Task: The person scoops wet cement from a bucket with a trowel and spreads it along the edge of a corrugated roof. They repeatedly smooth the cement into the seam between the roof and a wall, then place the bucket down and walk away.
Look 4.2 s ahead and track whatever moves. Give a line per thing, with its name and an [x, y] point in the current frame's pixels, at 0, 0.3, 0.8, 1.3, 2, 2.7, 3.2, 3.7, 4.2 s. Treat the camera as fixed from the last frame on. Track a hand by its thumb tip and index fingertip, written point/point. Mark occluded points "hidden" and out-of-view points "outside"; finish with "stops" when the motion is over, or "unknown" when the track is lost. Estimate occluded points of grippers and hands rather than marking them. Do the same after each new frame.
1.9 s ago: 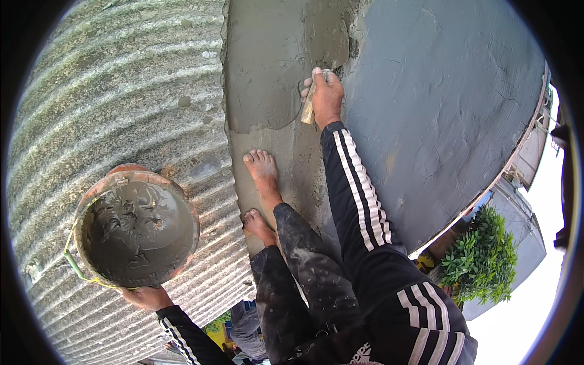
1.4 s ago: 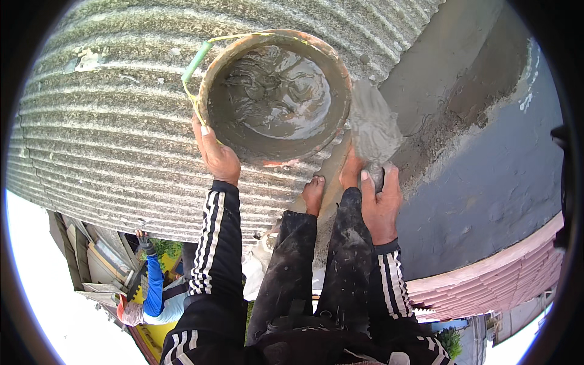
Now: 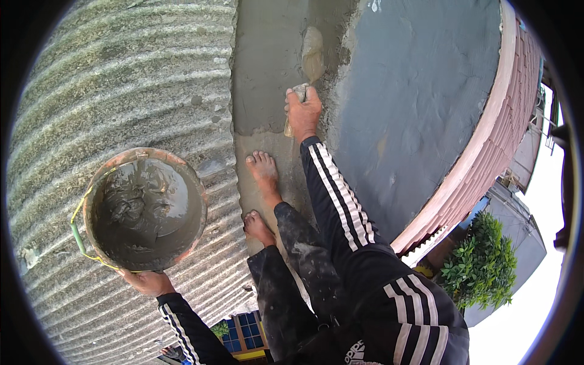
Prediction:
orange cement bucket with green handle: [145, 210] [144, 218] [143, 224] [145, 226] [143, 227] [138, 220] [136, 216] [140, 203] [143, 212]
wooden-handled trowel: [305, 80] [332, 68] [336, 48] [330, 69] [323, 59] [321, 97] [319, 64] [320, 124] [189, 219]
left hand: [131, 264]/[119, 259] [131, 266]/[119, 263] [130, 271]/[119, 267] [130, 273]/[121, 269] [130, 275]/[121, 270] [127, 268]/[117, 264] [124, 267]/[113, 264] [133, 254]/[113, 255] [119, 255]/[109, 239]
right hand: [289, 90]/[294, 95] [316, 69]/[316, 71] [326, 47]/[324, 49] [318, 69]/[314, 71] [313, 58]/[310, 61] [312, 94]/[309, 99] [307, 62]/[309, 67] [311, 124]/[307, 128] [211, 223]/[204, 213]

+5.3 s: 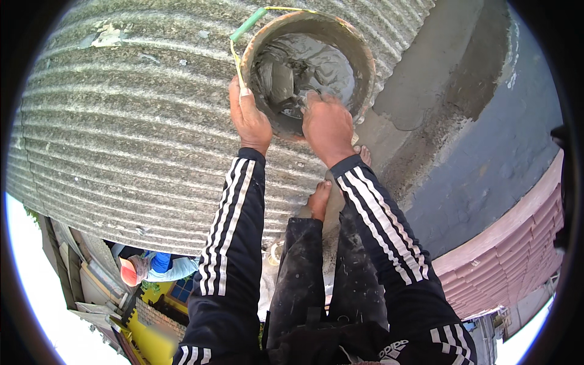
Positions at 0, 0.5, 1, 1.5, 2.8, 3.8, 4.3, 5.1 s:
orange cement bucket with green handle: [308, 75] [298, 78] [272, 81] [255, 86] [243, 93] [246, 98] [243, 96] [260, 82]
wooden-handled trowel: [306, 100] [364, 116] [432, 124] [437, 119] [417, 121] [433, 102] [420, 97] [406, 125]
left hand: [246, 91]/[249, 75] [234, 96]/[228, 80] [229, 106]/[209, 92] [216, 108]/[194, 98] [202, 116]/[179, 107] [198, 119]/[182, 112] [206, 117]/[183, 109] [218, 101]/[195, 85]
right hand: [309, 112]/[312, 103] [364, 129]/[375, 126] [424, 121]/[423, 123] [430, 114]/[428, 115] [410, 118]/[409, 121] [428, 99]/[424, 100] [416, 94]/[412, 96] [404, 124]/[397, 127]

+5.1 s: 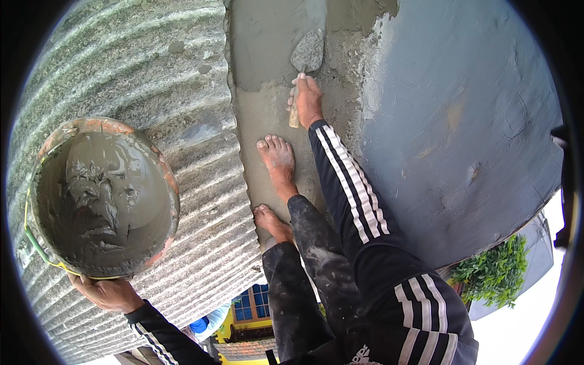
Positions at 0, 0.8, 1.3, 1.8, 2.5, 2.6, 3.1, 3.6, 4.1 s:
orange cement bucket with green handle: [106, 198] [101, 201] [99, 204] [116, 173] [107, 190] [106, 192] [107, 193] [106, 194] [111, 184]
wooden-handled trowel: [302, 75] [147, 208] [134, 215] [210, 177] [319, 78] [314, 75] [337, 77] [328, 50] [347, 124]
left hand: [93, 263]/[75, 267] [75, 256]/[78, 231] [74, 254]/[77, 227] [87, 245]/[77, 236] [86, 258]/[71, 256] [82, 263]/[73, 256] [82, 261]/[74, 256] [83, 259]/[73, 255] [89, 252]/[76, 248]
right hand: [298, 77]/[292, 85] [173, 206]/[162, 186] [155, 228]/[156, 214] [208, 192]/[217, 180] [305, 79]/[306, 81] [301, 75]/[302, 78] [326, 77]/[324, 82] [315, 50]/[315, 56] [329, 130]/[324, 130]

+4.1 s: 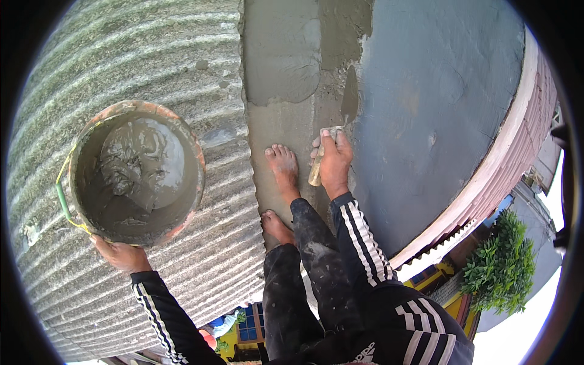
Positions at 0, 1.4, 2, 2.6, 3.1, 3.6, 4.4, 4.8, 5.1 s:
orange cement bucket with green handle: [137, 173] [144, 162] [133, 171] [140, 173] [145, 167] [148, 166] [155, 193] [164, 212] [166, 211]
wooden-handled trowel: [338, 126] [195, 201] [318, 104] [315, 94] [336, 92] [338, 62] [350, 28] [342, 86] [336, 82]
left hand: [107, 231]/[94, 227] [106, 222]/[100, 211] [101, 234]/[91, 226] [107, 227]/[88, 227] [97, 228]/[95, 220] [108, 223]/[105, 221] [120, 246]/[103, 242] [127, 259]/[114, 255] [131, 261]/[117, 257]
right hand: [323, 132]/[320, 133] [218, 209]/[219, 194] [309, 106]/[307, 109] [308, 92]/[307, 98] [327, 89]/[323, 95] [332, 64]/[324, 68] [344, 23]/[343, 27] [335, 80]/[340, 84] [333, 75]/[333, 81]

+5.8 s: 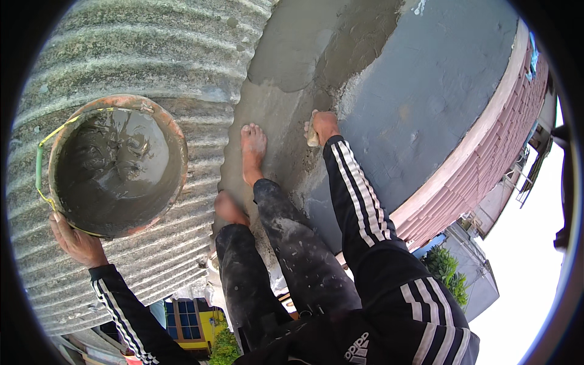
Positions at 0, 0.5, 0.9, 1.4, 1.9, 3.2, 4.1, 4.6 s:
orange cement bucket with green handle: [119, 166] [115, 170] [112, 174] [115, 170] [113, 158] [103, 172] [107, 172] [113, 167]
wooden-handled trowel: [316, 115] [194, 188] [139, 175] [149, 200] [280, 120] [322, 108] [327, 98] [328, 105]
left hand: [69, 214]/[60, 210] [60, 198]/[69, 197] [61, 198]/[70, 197] [61, 201]/[69, 199] [68, 206]/[56, 204] [70, 215]/[48, 213] [69, 218]/[52, 213] [66, 216]/[57, 210]
right hand: [313, 112]/[310, 115] [220, 204]/[221, 192] [145, 191]/[146, 181] [164, 225]/[161, 207] [267, 134]/[273, 136] [316, 107]/[312, 108] [322, 98]/[317, 99] [325, 106]/[318, 108]

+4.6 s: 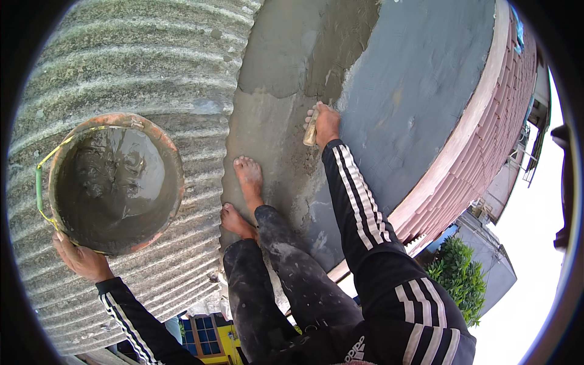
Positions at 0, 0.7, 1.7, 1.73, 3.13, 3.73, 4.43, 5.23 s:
orange cement bucket with green handle: [116, 184] [120, 185] [114, 187] [113, 187] [110, 173] [107, 222] [99, 289] [101, 267]
wooden-handled trowel: [321, 106] [334, 91] [304, 161] [290, 169] [175, 163] [175, 163] [175, 163] [137, 250]
left hand: [71, 233]/[62, 227] [71, 234]/[68, 227] [70, 220]/[71, 217] [71, 218]/[71, 215] [71, 238]/[68, 248] [102, 269]/[113, 267] [112, 311]/[113, 303] [112, 310]/[114, 300]
right hand: [318, 107]/[312, 110] [328, 85]/[326, 90] [307, 168]/[306, 176] [295, 180]/[295, 185] [104, 83]/[136, 69] [53, 155]/[87, 127] [58, 280]/[63, 240] [127, 273]/[141, 250]

